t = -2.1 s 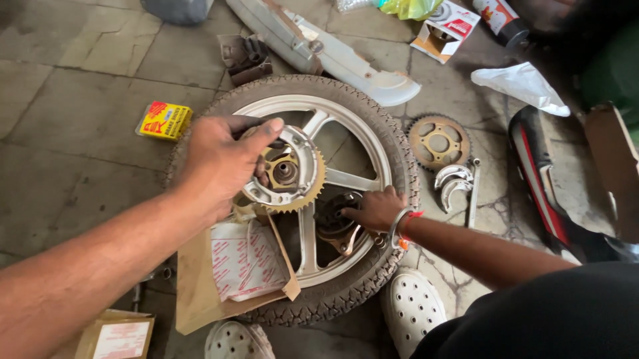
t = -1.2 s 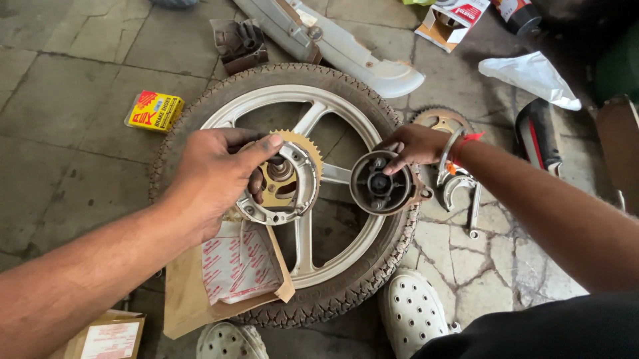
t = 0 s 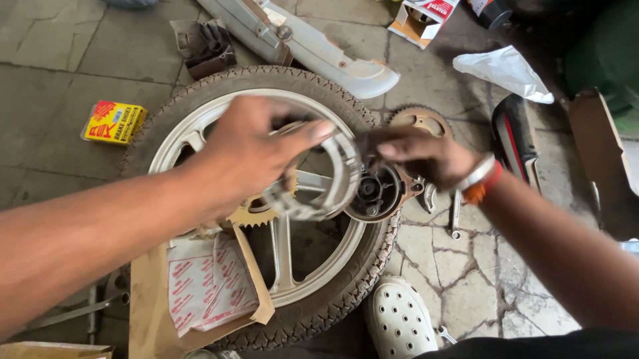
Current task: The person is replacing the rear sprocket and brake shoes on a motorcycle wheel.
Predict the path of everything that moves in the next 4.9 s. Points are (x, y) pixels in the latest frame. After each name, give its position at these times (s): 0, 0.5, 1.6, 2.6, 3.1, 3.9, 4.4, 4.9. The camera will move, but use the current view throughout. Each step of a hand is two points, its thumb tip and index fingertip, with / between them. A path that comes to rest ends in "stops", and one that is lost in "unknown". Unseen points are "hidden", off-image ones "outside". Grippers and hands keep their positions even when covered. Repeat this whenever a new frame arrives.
silver brake shoe pair with springs: (312, 172) (397, 219) (379, 177) (375, 175) (373, 173) (402, 216) (400, 219) (399, 211)
round brake backing plate with lever: (374, 189) (374, 189) (377, 170) (376, 172) (374, 168) (399, 209) stops
left hand: (326, 141)/(320, 141) (377, 174)/(393, 191) (373, 171)/(377, 172) (355, 174)/(361, 167) (371, 170)/(361, 172) (394, 225)/(383, 213) (388, 221)/(374, 213) (396, 195)/(383, 183)
right hand: (378, 168)/(345, 148) (415, 207)/(403, 219) (390, 147)/(379, 174) (382, 142)/(380, 167) (385, 172)/(385, 167) (429, 219)/(430, 203) (427, 221)/(422, 219) (418, 240)/(413, 220)

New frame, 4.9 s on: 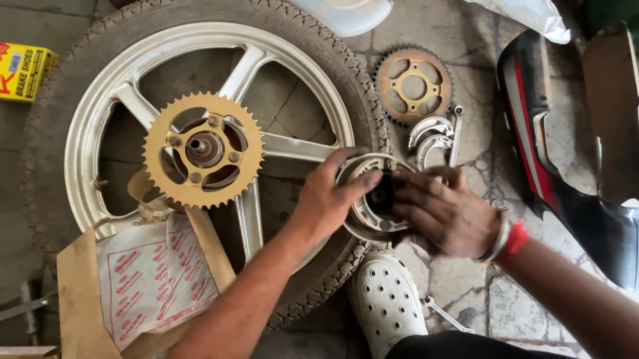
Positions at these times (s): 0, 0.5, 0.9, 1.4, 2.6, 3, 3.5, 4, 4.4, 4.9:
silver brake shoe pair with springs: (380, 195) (398, 218) (388, 262) (378, 247) (325, 131) (338, 143) (389, 168) (418, 197) (424, 185) hidden
round brake backing plate with lever: (378, 195) (405, 244) (392, 289) (382, 271) (352, 138) (367, 149) (415, 172) (438, 202) (441, 187) hidden
gold sprocket on hub carrier: (204, 150) (204, 150) (204, 150) (204, 150) (204, 150) (204, 150) (196, 179) (212, 157) (198, 120) hidden
left hand: (378, 178)/(363, 158) (393, 272)/(383, 224) (388, 304)/(384, 269) (379, 281)/(373, 247) (293, 106)/(341, 105) (304, 119)/(346, 109) (232, 133)/(193, 129) (229, 125)/(205, 131) (198, 90)/(181, 96) unknown
right hand: (401, 231)/(397, 209) (426, 236)/(402, 209) (429, 292)/(405, 258) (423, 265)/(402, 236) (383, 199)/(363, 174) (389, 214)/(373, 193) (437, 186)/(436, 207) (453, 224)/(453, 215) (434, 245)/(439, 235) unknown

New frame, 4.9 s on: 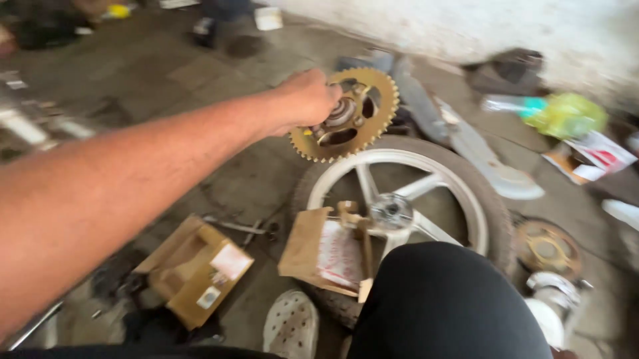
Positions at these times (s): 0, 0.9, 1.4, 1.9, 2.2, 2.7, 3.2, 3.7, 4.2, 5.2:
gold sprocket on hub carrier: (342, 114) (97, 248) (169, 258) (59, 248) (38, 191) (5, 165) outside outside outside outside
small metal chain adjuster: hidden hidden hidden hidden hidden hidden hidden hidden (51, 208) (21, 213)
left hand: (339, 84)/(325, 100) (138, 201)/(152, 217) outside outside outside (13, 170)/(12, 164) (15, 165)/(22, 169) outside/(6, 198) (16, 201)/(26, 198) (10, 205)/(7, 199)

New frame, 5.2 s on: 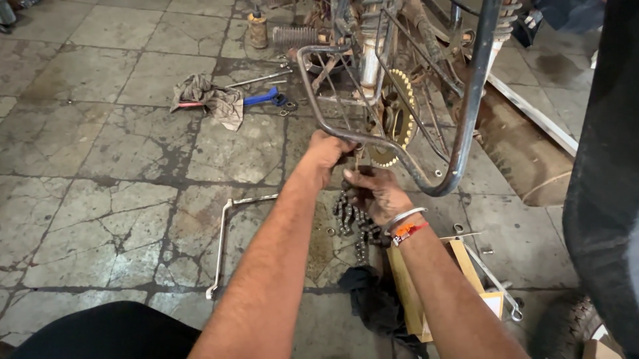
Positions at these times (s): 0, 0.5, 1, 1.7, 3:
left hand: (351, 144)/(350, 136) (344, 142)/(345, 135) (344, 143)/(347, 132) (349, 133)/(349, 128) (350, 126)/(347, 123)
right hand: (349, 174)/(350, 173) (347, 168)/(341, 168) (347, 171)/(342, 172) (354, 162)/(345, 165) (346, 159)/(344, 164)

